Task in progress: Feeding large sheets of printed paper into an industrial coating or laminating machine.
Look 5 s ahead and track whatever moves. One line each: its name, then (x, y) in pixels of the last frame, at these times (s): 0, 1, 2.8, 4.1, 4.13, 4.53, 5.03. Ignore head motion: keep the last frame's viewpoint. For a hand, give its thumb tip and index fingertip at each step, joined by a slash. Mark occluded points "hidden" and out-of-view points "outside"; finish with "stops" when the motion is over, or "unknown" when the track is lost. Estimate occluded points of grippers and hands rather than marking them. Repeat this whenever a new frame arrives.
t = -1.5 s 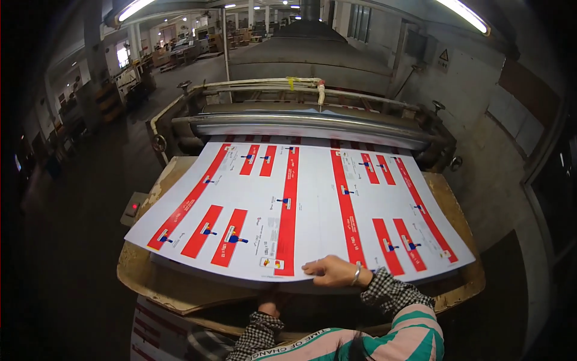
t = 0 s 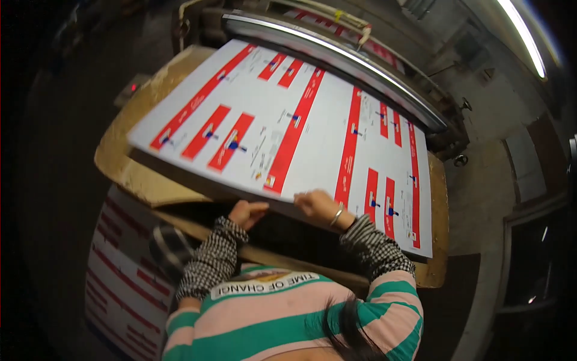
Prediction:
red and white printed sheet: (325, 131) (320, 88) hidden hidden hidden hidden hidden
red and white printed sheet: hidden hidden (302, 155) (330, 85) (330, 85) hidden hidden
red and white printed sheet: hidden hidden hidden (317, 128) (319, 126) (331, 128) (338, 93)
right hand: (299, 205)/(301, 204) (302, 195)/(294, 187) (288, 211)/(285, 175) (299, 207)/(293, 188) (301, 200)/(294, 187) (297, 208)/(291, 200) (280, 219)/(277, 186)

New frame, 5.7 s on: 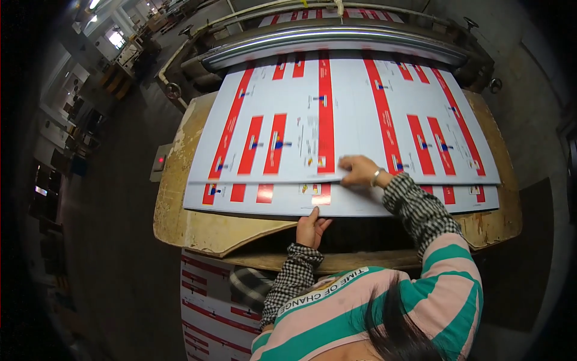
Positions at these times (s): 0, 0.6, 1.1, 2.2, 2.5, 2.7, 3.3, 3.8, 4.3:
red and white printed sheet: (353, 101) (348, 59) hidden hidden hidden hidden hidden hidden hidden
red and white printed sheet: (352, 200) (353, 119) (358, 120) (334, 72) hidden hidden hidden hidden hidden
red and white printed sheet: hidden hidden hidden (345, 124) (347, 122) (341, 102) (325, 78) hidden hidden
red and white printed sheet: hidden hidden hidden hidden hidden (349, 198) (337, 130) (336, 94) (327, 65)
red and white printed sheet: hidden hidden hidden hidden hidden hidden hidden (342, 191) (341, 119)
right hand: (344, 180)/(346, 170) (344, 219)/(331, 190) (343, 196)/(348, 197) (354, 196)/(347, 190) (354, 209)/(347, 201) (349, 181)/(347, 172) (356, 198)/(345, 190) (339, 177)/(339, 163) (349, 193)/(341, 190)

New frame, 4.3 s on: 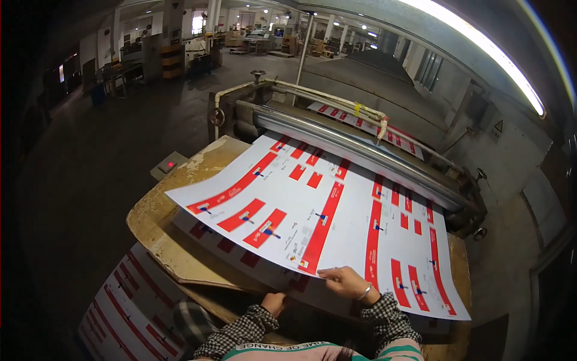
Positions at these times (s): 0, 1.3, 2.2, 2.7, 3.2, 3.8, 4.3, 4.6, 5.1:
red and white printed sheet: hidden hidden (349, 228) (358, 195) hidden hidden hidden hidden hidden
red and white printed sheet: hidden hidden hidden (339, 260) (349, 226) (360, 195) hidden hidden hidden
red and white printed sheet: hidden hidden hidden hidden hidden (340, 253) (349, 229) (350, 208) (349, 185)
red and white printed sheet: hidden hidden hidden hidden hidden hidden hidden (316, 288) (341, 229)
right hand: (327, 286)/(321, 281) (321, 301)/(315, 294) (322, 301)/(318, 293) (310, 295)/(312, 277) (323, 298)/(319, 290) (311, 304)/(309, 280) (321, 300)/(315, 291) (319, 276)/(321, 266) (328, 287)/(321, 279)

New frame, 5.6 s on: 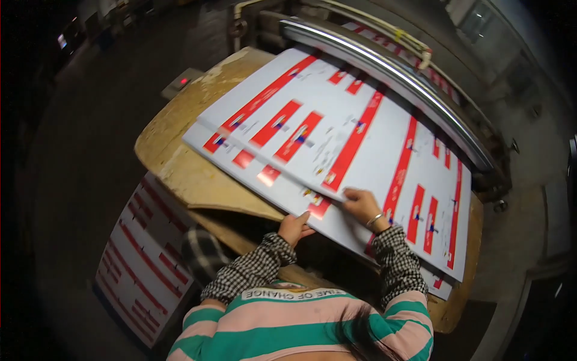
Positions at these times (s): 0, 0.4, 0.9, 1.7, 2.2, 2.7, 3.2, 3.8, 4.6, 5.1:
red and white printed sheet: (383, 143) (390, 119) hidden hidden hidden hidden hidden hidden hidden hidden
red and white printed sheet: (335, 221) (377, 162) (383, 157) (405, 106) hidden hidden hidden hidden hidden hidden
red and white printed sheet: hidden hidden hidden (386, 157) (392, 158) (387, 142) (382, 122) hidden hidden hidden
red and white printed sheet: hidden hidden hidden hidden hidden (339, 224) (368, 160) (376, 145) hidden hidden
left hand: (309, 213)/(314, 212) (320, 220)/(321, 216) (306, 217)/(310, 214) (314, 218)/(319, 217) (311, 215)/(315, 215) (304, 212)/(309, 211) (312, 226)/(315, 223) (313, 213)/(317, 211) (306, 219)/(309, 220) (289, 242)/(292, 237)
right hand: (347, 206)/(347, 199) (346, 232)/(342, 211) (345, 231)/(339, 219) (340, 228)/(341, 219) (340, 231)/(341, 220) (343, 200)/(344, 199) (344, 226)/(338, 214) (349, 205)/(347, 197) (341, 223)/(335, 213) (310, 250)/(314, 229)

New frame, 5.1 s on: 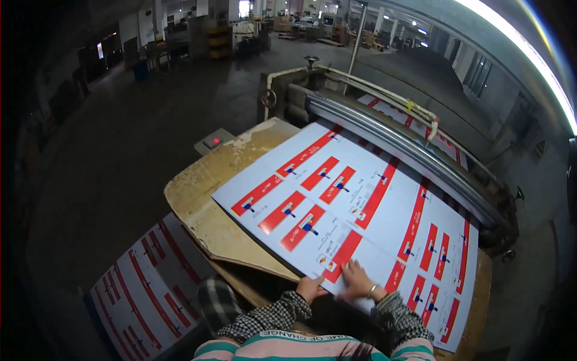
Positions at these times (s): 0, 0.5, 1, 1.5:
red and white printed sheet: (368, 257) (390, 222) (393, 220) (406, 190)
right hand: (343, 285)/(347, 266) (342, 299)/(354, 273) (354, 287)/(352, 283) (338, 290)/(346, 268)

